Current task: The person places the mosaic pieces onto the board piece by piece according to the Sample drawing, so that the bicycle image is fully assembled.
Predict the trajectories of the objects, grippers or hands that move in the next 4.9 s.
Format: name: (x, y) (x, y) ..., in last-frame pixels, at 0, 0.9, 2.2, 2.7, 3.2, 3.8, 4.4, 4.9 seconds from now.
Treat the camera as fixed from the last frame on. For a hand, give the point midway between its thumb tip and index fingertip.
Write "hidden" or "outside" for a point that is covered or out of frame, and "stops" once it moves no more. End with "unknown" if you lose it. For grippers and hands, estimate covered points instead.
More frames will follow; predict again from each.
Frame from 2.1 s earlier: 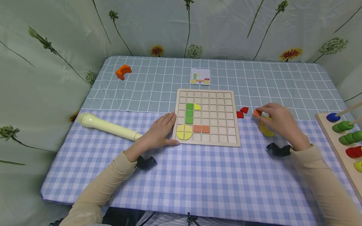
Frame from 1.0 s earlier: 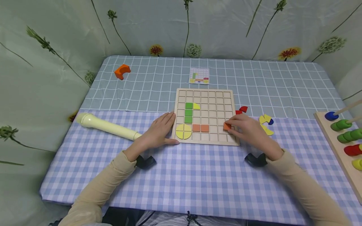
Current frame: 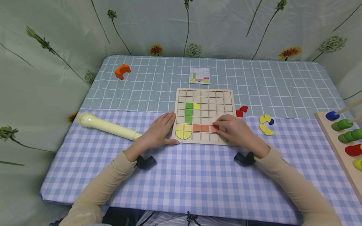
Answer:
blue semicircle tile: (271, 122) (271, 122) (271, 122) (271, 122) (267, 124) (264, 123) (254, 122) (236, 128)
right hand: (214, 129) (223, 127) (272, 123) (272, 123) (269, 126) (265, 125) (255, 125) (237, 130)

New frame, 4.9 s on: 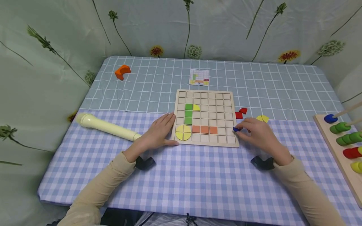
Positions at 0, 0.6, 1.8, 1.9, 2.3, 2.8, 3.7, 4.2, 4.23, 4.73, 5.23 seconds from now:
blue semicircle tile: (236, 129) (215, 135) (203, 136) stops
right hand: (236, 131) (214, 137) (203, 139) (203, 139) (203, 139) (220, 122) (243, 110) (244, 110) (244, 110) (245, 110) (240, 111)

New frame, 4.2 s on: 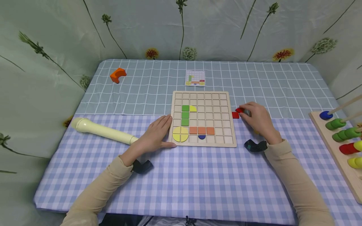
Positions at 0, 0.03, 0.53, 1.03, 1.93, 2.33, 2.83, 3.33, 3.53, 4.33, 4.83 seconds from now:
red quarter-circle tile: (239, 110) (239, 111) (241, 110) (236, 111) (220, 123) stops
right hand: (240, 110) (240, 110) (241, 109) (236, 110) (219, 123) (218, 124) (218, 124) (226, 119) (231, 115) (235, 115) (237, 114)

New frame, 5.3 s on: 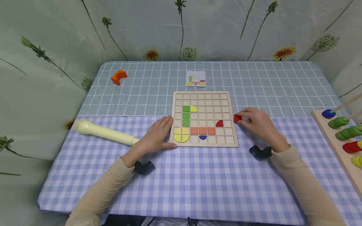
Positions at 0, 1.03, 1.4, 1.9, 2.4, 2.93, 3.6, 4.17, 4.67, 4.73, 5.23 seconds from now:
red square tile: (238, 118) (227, 124) stops
yellow quarter-circle tile: hidden hidden hidden hidden hidden (263, 117) (262, 117) (262, 120) (264, 122) (265, 122) (268, 123)
right hand: (236, 119) (227, 124) (226, 124) (228, 124) (242, 121) (258, 119) (262, 119) (260, 121) (263, 124) (263, 124) (266, 125)

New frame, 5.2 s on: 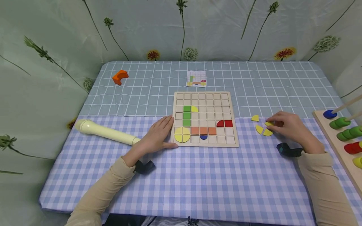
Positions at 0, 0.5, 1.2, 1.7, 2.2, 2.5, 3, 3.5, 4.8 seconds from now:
yellow quarter-circle tile: (269, 124) (262, 122) (236, 129) (224, 132) stops
right hand: (267, 125) (262, 124) (235, 131) (223, 134) (218, 135) (218, 135) (220, 135) (237, 127) (255, 119)

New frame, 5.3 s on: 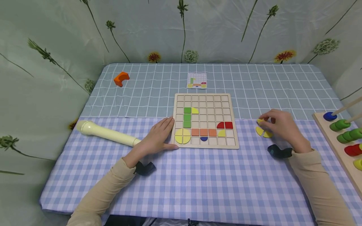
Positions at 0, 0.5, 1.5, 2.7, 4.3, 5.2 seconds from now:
yellow quarter-circle tile: (261, 122) (251, 124) (231, 133) stops
right hand: (260, 122) (252, 123) (231, 132) (230, 134) (260, 130) (252, 133)

